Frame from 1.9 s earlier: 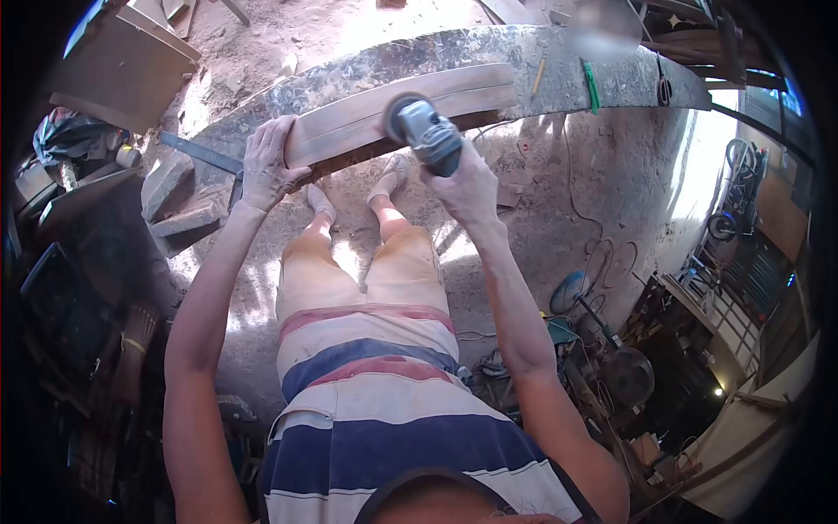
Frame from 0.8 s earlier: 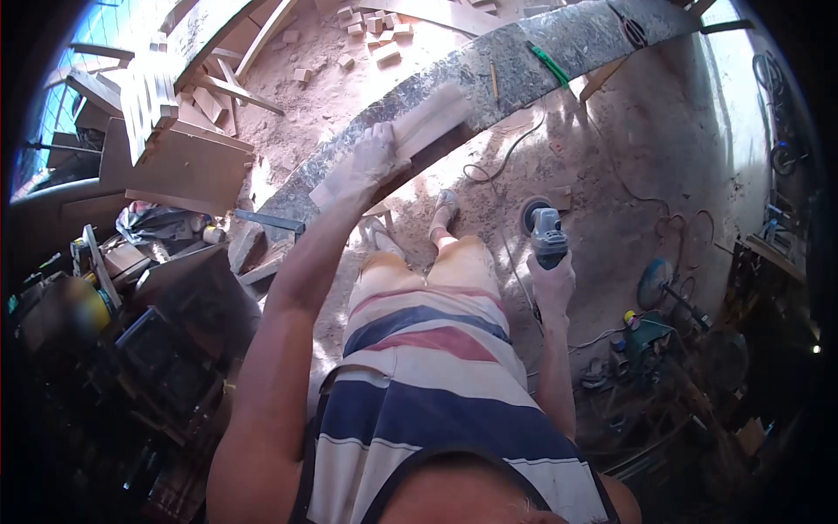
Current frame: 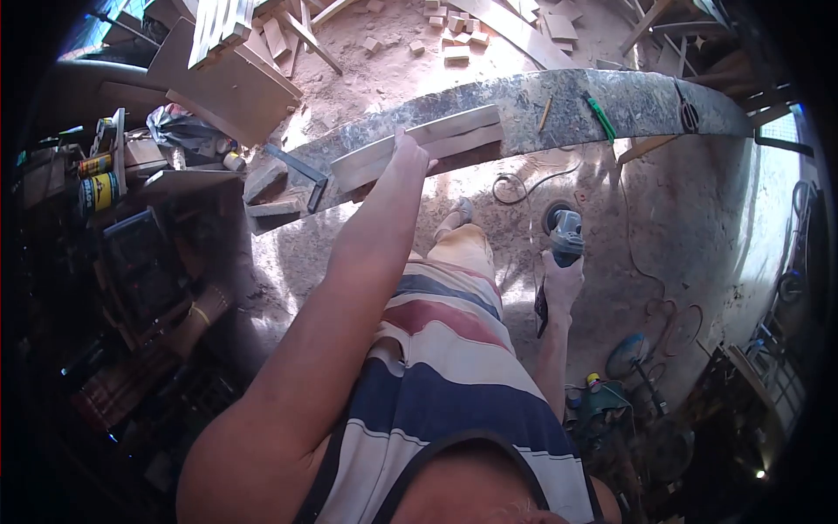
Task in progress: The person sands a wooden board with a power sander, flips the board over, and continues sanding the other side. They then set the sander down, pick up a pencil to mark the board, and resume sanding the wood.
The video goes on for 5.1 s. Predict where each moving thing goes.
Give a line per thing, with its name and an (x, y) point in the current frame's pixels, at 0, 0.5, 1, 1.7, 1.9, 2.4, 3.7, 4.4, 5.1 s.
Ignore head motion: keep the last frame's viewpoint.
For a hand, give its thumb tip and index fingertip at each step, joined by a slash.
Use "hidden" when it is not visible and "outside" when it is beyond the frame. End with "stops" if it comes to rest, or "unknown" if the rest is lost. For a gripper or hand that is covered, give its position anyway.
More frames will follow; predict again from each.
grey and teal power sander: (564, 233) (559, 239) (542, 235) (523, 244) (514, 238) (422, 200) (369, 174) (356, 190) (392, 181)
pair of curved wooden boards: (415, 141) (411, 147) (416, 145) (415, 145) (415, 145) (404, 149) (399, 148) stops
left hand: (397, 121)/(414, 137) (429, 168)/(413, 173) (403, 169)/(389, 130) (352, 172)/(341, 167) (353, 172)/(341, 166) (347, 193)/(331, 153) (349, 187)/(336, 154) stops
right hand: (549, 254)/(568, 253) (542, 258)/(561, 254) (524, 257)/(547, 247) (505, 267)/(526, 261) (496, 259)/(520, 255) (412, 229)/(438, 219) (366, 202)/(383, 180) (360, 217)/(372, 189) (387, 209)/(406, 193)

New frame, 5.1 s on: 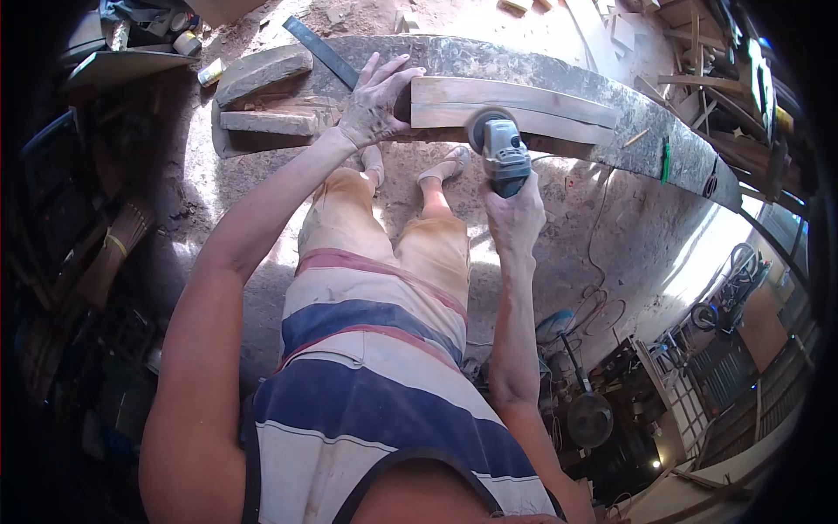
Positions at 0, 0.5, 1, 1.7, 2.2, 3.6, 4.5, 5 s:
grey and teal power sander: (501, 149) (493, 147) (515, 141) (504, 129) (566, 146) (451, 129) (473, 149) (476, 120)
right hand: (484, 184)/(512, 171) (485, 178)/(511, 165) (502, 174)/(531, 160) (492, 162)/(520, 145) (547, 174)/(574, 171) (452, 168)/(479, 139) (465, 185)/(491, 157) (467, 158)/(496, 135)

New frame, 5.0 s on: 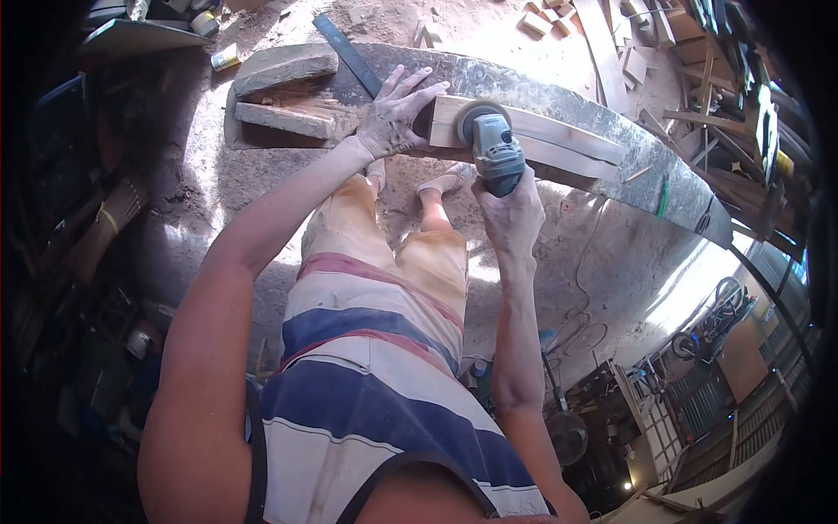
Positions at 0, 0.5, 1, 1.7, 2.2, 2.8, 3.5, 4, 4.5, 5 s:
grey and teal power sander: (494, 147) (472, 157) (464, 171) (502, 163) (564, 175) (548, 164) (554, 168) (578, 188) (621, 198) (609, 266)
left hand: (435, 145)/(447, 86) (439, 145)/(449, 84) (439, 140)/(451, 86) (437, 138)/(450, 85) (440, 141)/(450, 87) (434, 135)/(447, 87) (439, 142)/(449, 86) (522, 161)/(547, 112) (517, 159)/(541, 113) (454, 129)/(426, 107)
right hand: (481, 183)/(511, 163) (462, 194)/(497, 168) (457, 208)/(487, 185) (487, 196)/(514, 183) (548, 202)/(575, 199) (526, 191)/(553, 188) (542, 197)/(568, 191) (564, 214)/(588, 210) (606, 218)/(620, 219) (595, 281)/(602, 278)

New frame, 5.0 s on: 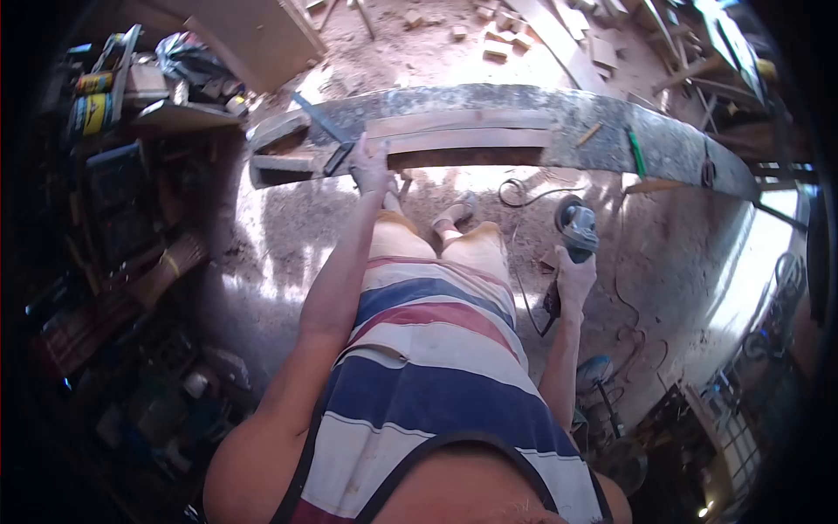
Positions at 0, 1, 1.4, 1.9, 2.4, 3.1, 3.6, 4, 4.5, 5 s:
grey and teal power sander: (576, 228) (535, 166) (525, 143) (533, 145) (545, 147) (520, 144) (521, 143) (523, 139) (525, 134) (536, 130)
left hand: (385, 142)/(366, 134) (460, 148)/(461, 105) stops
right hand: (562, 246)/(576, 244) (524, 192)/(548, 185) (524, 173)/(546, 159) (529, 172)/(551, 164) (537, 171)/(558, 168) (521, 170)/(541, 160) (521, 172)/(541, 159) (523, 165)/(545, 156) (524, 162)/(546, 152) (531, 154)/(553, 150)

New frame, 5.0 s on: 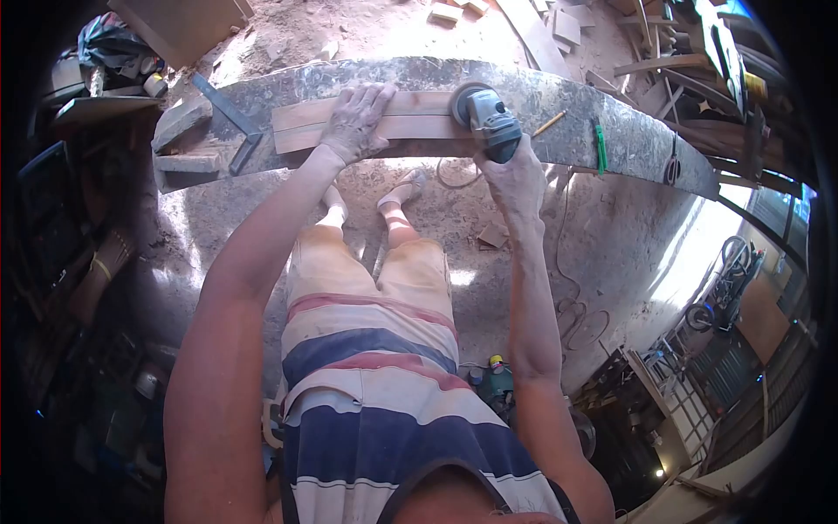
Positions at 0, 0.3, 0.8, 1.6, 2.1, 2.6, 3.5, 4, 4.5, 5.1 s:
grey and teal power sander: (488, 122) (513, 129) (489, 118) (458, 131) (507, 134) (528, 134) (520, 135) (522, 140) (518, 134) (492, 136)
right hand: (479, 152)/(507, 147) (499, 158)/(526, 157) (479, 151)/(509, 143) (459, 170)/(486, 153) (501, 166)/(525, 159) (516, 163)/(543, 162) (507, 163)/(533, 162) (507, 166)/(535, 166) (503, 160)/(529, 160) (482, 168)/(508, 162)

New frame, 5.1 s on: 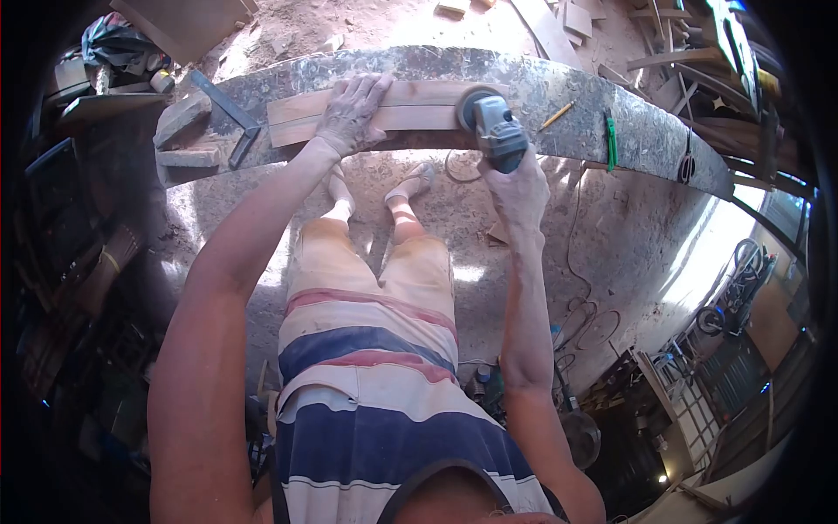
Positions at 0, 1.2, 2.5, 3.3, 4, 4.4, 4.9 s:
grey and teal power sander: (494, 127) (475, 124) (518, 123) (513, 114) (483, 118) (496, 112) (469, 106)
right hand: (483, 160)/(512, 154) (468, 163)/(498, 149) (501, 155)/(532, 155) (499, 146)/(529, 144) (472, 155)/(504, 145) (482, 147)/(510, 136) (465, 142)/(495, 128)

